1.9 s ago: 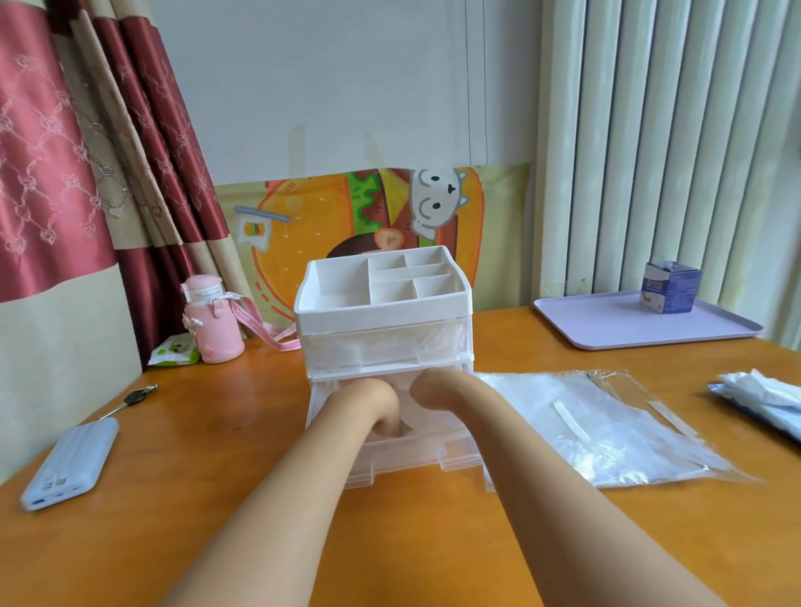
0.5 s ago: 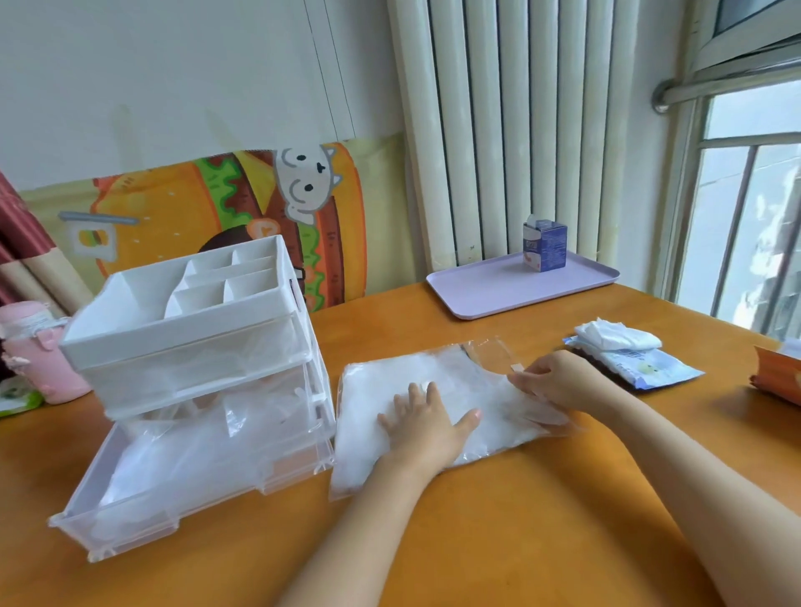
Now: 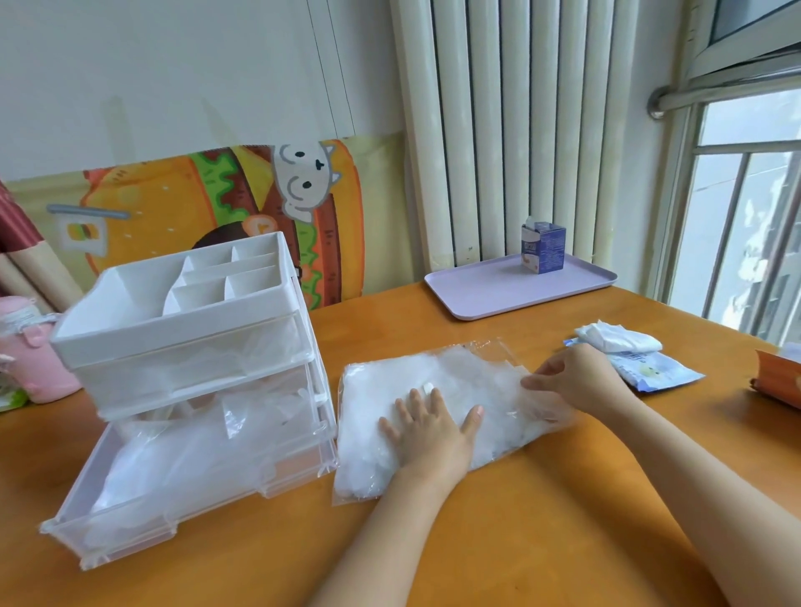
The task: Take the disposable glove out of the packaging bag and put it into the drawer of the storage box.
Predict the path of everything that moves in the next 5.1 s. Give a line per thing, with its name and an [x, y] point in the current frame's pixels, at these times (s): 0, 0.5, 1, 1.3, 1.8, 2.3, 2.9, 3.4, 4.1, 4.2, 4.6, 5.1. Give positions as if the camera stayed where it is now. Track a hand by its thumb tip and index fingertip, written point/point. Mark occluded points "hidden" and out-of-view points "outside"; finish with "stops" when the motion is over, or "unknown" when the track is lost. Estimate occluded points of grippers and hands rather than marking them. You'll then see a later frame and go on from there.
clear disposable plastic glove: [526, 398] [539, 375] [516, 393] [522, 386] [537, 384] [521, 430] [484, 386] [318, 356] [195, 457] [207, 452] [185, 463] [177, 453]
left hand: [473, 405]/[428, 383] [480, 386]/[450, 379] [475, 358]/[482, 358] [473, 337]/[471, 348] [505, 348]/[476, 324] [450, 360]/[448, 394] [456, 283]/[446, 303] [225, 280]/[224, 294] [111, 420]/[129, 426] [106, 420]/[124, 426] [92, 418]/[113, 415] [154, 412]/[185, 408]
right hand: [517, 380]/[533, 384] [553, 306]/[541, 321] [511, 334]/[523, 348] [536, 319]/[528, 330] [544, 316]/[516, 328] [515, 345]/[534, 312] [493, 375]/[504, 391] [406, 340]/[395, 354] [304, 360]/[294, 373] [295, 342]/[289, 343] [221, 435]/[241, 419] [195, 472]/[214, 402]

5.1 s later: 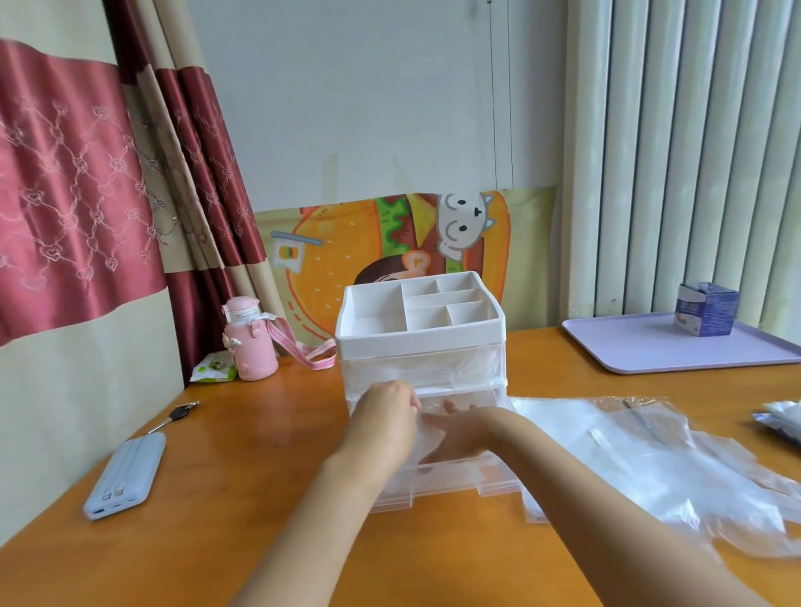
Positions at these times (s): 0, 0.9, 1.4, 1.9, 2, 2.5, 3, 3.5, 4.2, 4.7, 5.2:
clear disposable plastic glove: [419, 441] [456, 449] [456, 449] hidden hidden hidden hidden hidden hidden hidden hidden
clear disposable plastic glove: [701, 482] [701, 482] [701, 482] [701, 482] [734, 502] [768, 451] [729, 493] [689, 471] [558, 433] [452, 428] [438, 448]
left hand: [395, 404]/[413, 406] [419, 388]/[402, 400] [678, 466]/[661, 467] [618, 465]/[599, 445] [604, 463]/[592, 443] [581, 419]/[624, 466] [742, 463]/[676, 461] [683, 385]/[673, 396] [502, 368]/[486, 383] [385, 383]/[372, 408] [375, 401]/[359, 401]
right hand: [416, 459]/[418, 406] [496, 404]/[487, 385] [684, 447]/[695, 436] [703, 526]/[644, 469] [682, 507]/[652, 479] [709, 411]/[700, 404] [702, 474]/[704, 477] [721, 478]/[654, 409] [610, 401]/[599, 411] [485, 356]/[502, 380] [464, 366]/[488, 388]

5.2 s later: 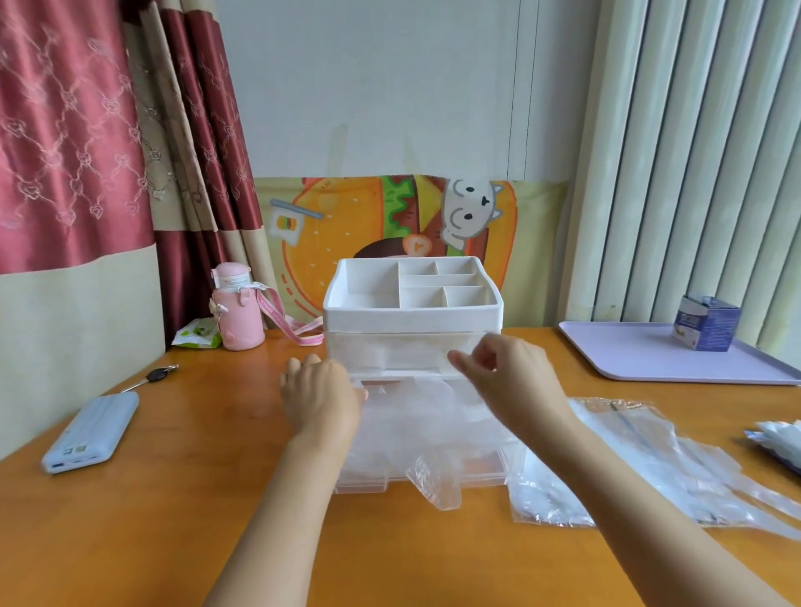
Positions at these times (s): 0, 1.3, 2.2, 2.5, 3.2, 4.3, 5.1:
clear disposable plastic glove: [419, 432] [409, 449] [408, 434] [443, 428] [443, 428] hidden hidden
clear disposable plastic glove: [701, 473] [701, 473] [701, 473] [701, 473] [701, 473] [740, 427] [739, 455]
left hand: [359, 380]/[342, 378] [403, 438]/[395, 414] [432, 407]/[391, 407] [420, 387]/[412, 404] [653, 457]/[642, 440] [658, 432]/[673, 470] [709, 439]/[705, 441]
right hand: [455, 350]/[478, 376] [415, 403]/[415, 437] [405, 444]/[413, 399] [469, 386]/[461, 387] [681, 463]/[684, 447] [763, 389]/[765, 390] [779, 391]/outside

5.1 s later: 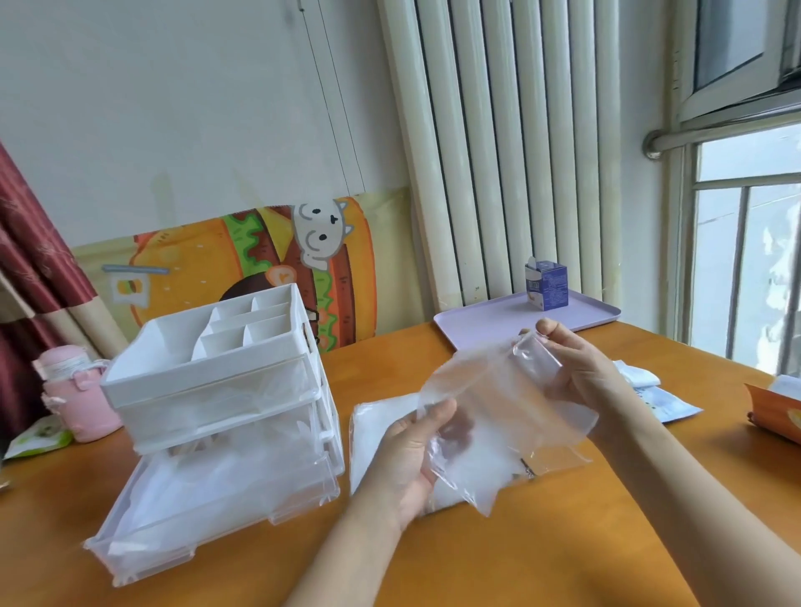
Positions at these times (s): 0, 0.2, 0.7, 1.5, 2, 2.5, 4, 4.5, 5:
clear disposable plastic glove: [501, 413] [426, 418] [285, 543] [236, 457] [212, 478] [213, 486] [203, 481] hidden hidden
left hand: [464, 409]/[463, 411] [404, 381]/[404, 375] [291, 480]/[304, 462] [173, 451]/[115, 470] [169, 454]/[151, 459] [139, 435]/[150, 417] [418, 409]/[402, 438] [478, 450]/[443, 423] [471, 450]/[443, 429]
right hand: [520, 347]/[539, 334] [500, 369]/[483, 369] [300, 535]/[293, 463] [283, 392]/[316, 405] [229, 443]/[209, 460] [237, 486]/[236, 434] [464, 372]/[492, 393] [506, 423]/[510, 417] [508, 380]/[504, 393]

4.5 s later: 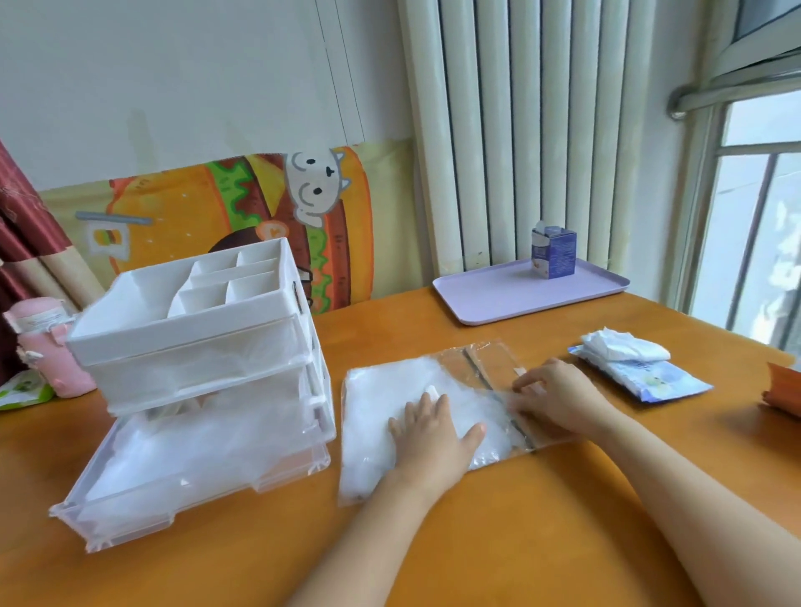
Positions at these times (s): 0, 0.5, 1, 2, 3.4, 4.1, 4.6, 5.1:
clear disposable plastic glove: hidden [490, 393] [506, 363] [318, 416] [180, 452] [199, 440] [214, 442] [205, 450]
left hand: [478, 422]/[443, 392] [471, 421]/[442, 398] [450, 339]/[470, 357] [321, 302]/[331, 325] [108, 427]/[131, 413] [218, 428]/[210, 438] [237, 445]/[221, 437] [220, 412]/[200, 421]
right hand: [509, 395]/[513, 388] [514, 350]/[509, 364] [537, 307]/[521, 302] [403, 441]/[375, 417] [214, 432]/[235, 411] [217, 455]/[222, 397] [240, 414]/[245, 409] [241, 379]/[241, 381]

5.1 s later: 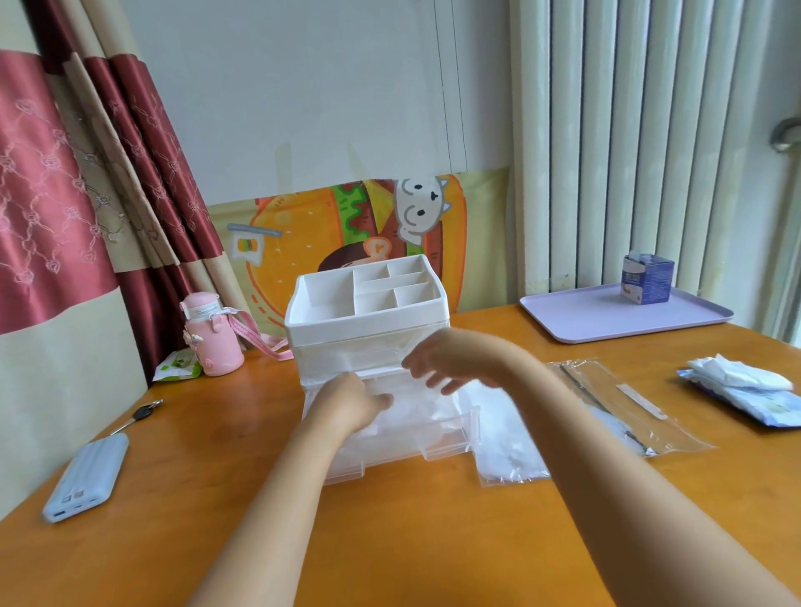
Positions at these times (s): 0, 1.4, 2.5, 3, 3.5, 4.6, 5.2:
clear disposable plastic glove: hidden hidden [644, 367] [610, 418] [600, 423] [628, 421] [693, 356]
left hand: [389, 393]/[367, 400] [598, 415]/[542, 397] [584, 348]/[626, 388] [563, 377]/[583, 382] [562, 388]/[575, 378] [592, 356]/[584, 372] [528, 377]/[538, 401]
right hand: [420, 367]/[411, 370] [628, 413]/[620, 424] [651, 329]/[651, 343] [599, 366]/[606, 383] [604, 375]/[601, 378] [603, 396]/[597, 404] [720, 299]/[705, 309]

